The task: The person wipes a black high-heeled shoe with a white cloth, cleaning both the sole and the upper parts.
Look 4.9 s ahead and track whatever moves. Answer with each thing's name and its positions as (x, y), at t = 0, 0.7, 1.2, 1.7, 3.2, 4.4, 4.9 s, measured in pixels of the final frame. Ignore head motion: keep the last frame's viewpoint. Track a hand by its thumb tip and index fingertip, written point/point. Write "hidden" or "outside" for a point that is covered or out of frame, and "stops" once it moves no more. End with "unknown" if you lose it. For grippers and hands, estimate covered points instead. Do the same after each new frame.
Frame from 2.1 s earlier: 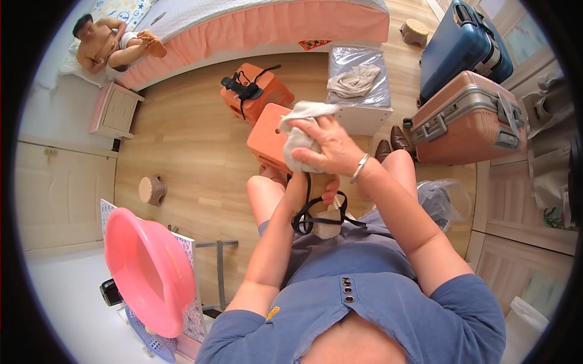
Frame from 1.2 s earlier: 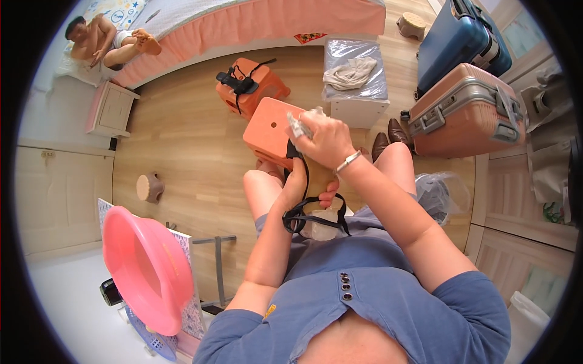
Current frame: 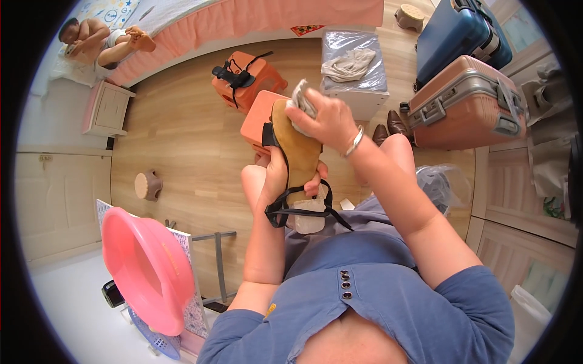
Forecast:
black high-heeled sandal: (301, 164) (296, 165) (300, 165) (302, 192) (297, 179) (317, 128) (313, 134)
white cloth: (303, 102) (338, 133) (341, 106) (299, 144) (293, 145) (324, 170) (327, 159)
left hand: (273, 135)/(323, 155) (270, 138)/(314, 151) (273, 137)/(315, 144) (296, 140)/(320, 141) (277, 133)/(301, 133) (302, 146)/(304, 143) (285, 143)/(312, 150)
right hand: (292, 107)/(305, 103) (357, 114)/(337, 107) (334, 116)/(351, 87) (293, 146)/(291, 116) (301, 164)/(303, 152) (314, 176)/(312, 154) (320, 161)/(320, 154)

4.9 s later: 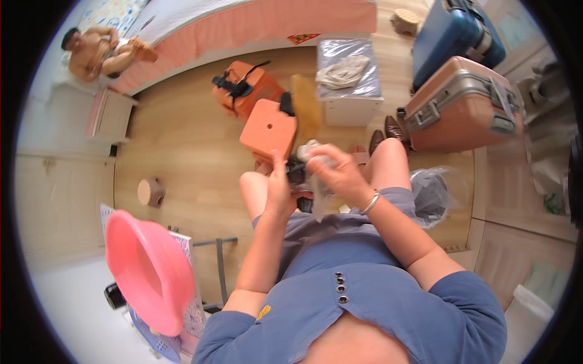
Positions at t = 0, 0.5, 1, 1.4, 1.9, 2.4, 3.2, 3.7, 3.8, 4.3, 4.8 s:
black high-heeled sandal: (302, 141) (289, 146) (278, 167) (277, 166) (302, 167) (262, 169) (283, 154) (299, 167) (287, 169) (291, 167) (298, 152)
white cloth: (316, 164) (329, 161) (296, 165) (294, 160) (337, 166) (301, 162) (306, 161) (332, 163) (313, 163) (336, 179) (339, 192)
left hand: (276, 150)/(303, 156) (267, 149)/(296, 150) (281, 163)/(297, 152) (282, 165)/(299, 150) (290, 160)/(311, 155) (290, 164)/(295, 157) (295, 171)/(293, 159) (293, 161)/(312, 156) (295, 163)/(314, 152) (305, 161)/(318, 169) (315, 165)/(302, 171)
right hand: (308, 166)/(309, 159) (338, 131)/(322, 138) (295, 171)/(296, 161) (297, 175)/(303, 152) (354, 136)/(333, 148) (312, 156)/(315, 159) (305, 171)/(308, 165) (341, 145)/(330, 145) (307, 171)/(315, 151) (337, 146)/(328, 156) (329, 160)/(329, 171)

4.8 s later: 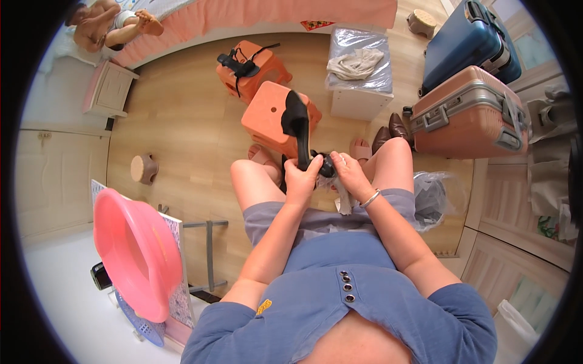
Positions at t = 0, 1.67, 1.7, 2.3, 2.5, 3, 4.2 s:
black high-heeled sandal: (302, 141) (280, 121) (278, 122) (274, 120) (280, 117) (301, 129) (294, 151)
white cloth: (340, 187) (364, 96) (353, 98) (278, 107) stops
white cloth: (355, 64) (355, 64) (355, 64) (361, 69) (328, 75) (321, 124) (280, 138)
left hand: (319, 157)/(304, 161) (288, 135)/(286, 137) (284, 135)/(283, 137) (283, 134)/(277, 138) (290, 134)/(279, 138) (308, 157)/(287, 137) (281, 139)/(289, 129)
right hand: (334, 153)/(332, 164) (354, 82)/(360, 73) (346, 83)/(353, 76) (364, 77)/(369, 74) (346, 72)/(345, 76) (307, 115)/(306, 118) (288, 147)/(287, 140)

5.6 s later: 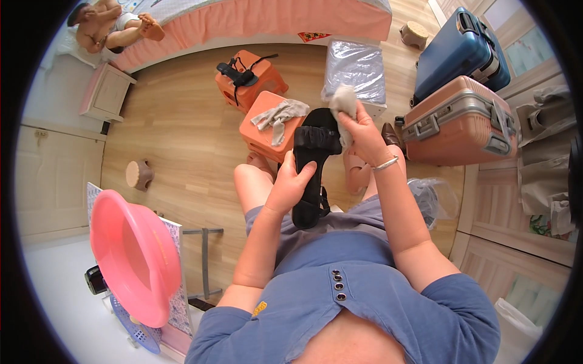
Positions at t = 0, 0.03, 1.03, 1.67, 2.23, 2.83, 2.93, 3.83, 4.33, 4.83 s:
black high-heeled sandal: (312, 168) (312, 169) (316, 170) (318, 173) (318, 185) (314, 173) (314, 173) (314, 163) (306, 160) (313, 171)
white cloth: (344, 107) (341, 110) (338, 136) (332, 122) (330, 141) (364, 138) (352, 119) (356, 144) (304, 148) (302, 123)
left hand: (315, 162)/(310, 153) (315, 162)/(311, 153) (325, 158)/(307, 161) (331, 165)/(309, 157) (329, 172)/(325, 165) (319, 170)/(313, 159) (321, 172)/(315, 158) (315, 157)/(316, 150) (283, 146)/(300, 137) (303, 151)/(302, 162)
right hand: (341, 112)/(337, 105) (337, 117)/(333, 108) (318, 155)/(319, 146) (322, 139)/(319, 134) (306, 162)/(304, 157) (368, 104)/(361, 101) (355, 111)/(349, 98) (361, 117)/(355, 117) (314, 170)/(305, 157) (311, 149)/(315, 149)

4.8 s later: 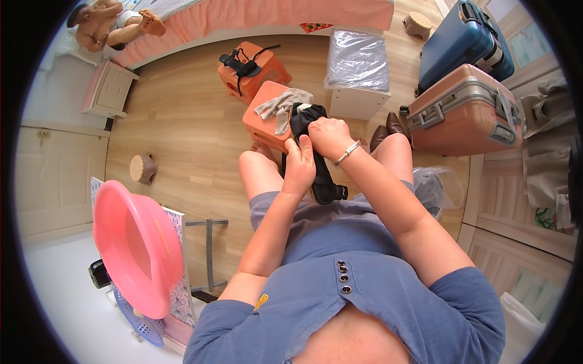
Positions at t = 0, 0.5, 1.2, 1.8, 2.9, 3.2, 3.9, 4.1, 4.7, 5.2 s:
black high-heeled sandal: (316, 157) (314, 152) (287, 137) (279, 131) (290, 127) (286, 129) (316, 123) (315, 121) (307, 114) (288, 126)
white cloth: (303, 108) (305, 101) (320, 134) (320, 125) (309, 135) (298, 146) (334, 123) (332, 126) (311, 145) (307, 157)
left hand: (305, 135)/(305, 147) (278, 127)/(305, 124) (258, 118)/(276, 115) (248, 123)/(275, 114) (255, 111)/(291, 101) (257, 116)/(283, 109) (278, 136)/(301, 136) (279, 136)/(303, 129) (289, 136)/(299, 133) (271, 135)/(280, 134)
right hand: (313, 135)/(318, 135) (315, 131)/(308, 122) (336, 145)/(326, 130) (330, 105)/(329, 103) (311, 151)/(304, 133) (296, 163)/(291, 147) (324, 124)/(326, 113) (324, 126)/(326, 114) (308, 167)/(305, 147) (304, 163)/(302, 152)

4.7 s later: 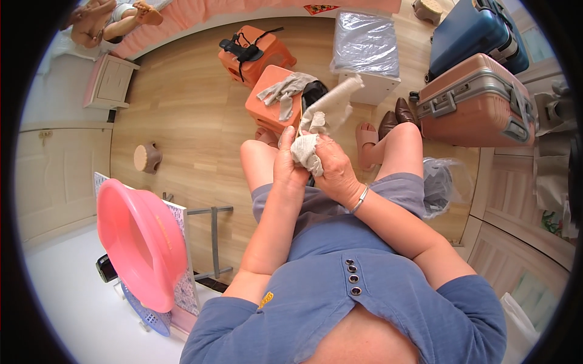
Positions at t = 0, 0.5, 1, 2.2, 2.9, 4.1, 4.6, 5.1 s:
black high-heeled sandal: (311, 102) (291, 115) (294, 100) (299, 122) (289, 126) (295, 138) (305, 142) (307, 142)
white cloth: (314, 136) (311, 149) (314, 126) (328, 132) (346, 121) (330, 129) (337, 141) (335, 160)
left hand: (291, 126)/(302, 123) (273, 124)/(283, 123) (268, 114)/(282, 110) (275, 126)/(303, 122) (310, 136)/(299, 124) (318, 149)/(302, 138) (311, 147)/(321, 148) (312, 150)/(315, 142)
right hand: (311, 160)/(308, 139) (308, 155)/(306, 143) (303, 137)/(299, 128) (323, 139)/(315, 133) (348, 121)/(336, 120) (328, 125)/(324, 121) (325, 148)/(324, 137) (333, 178)/(325, 163)

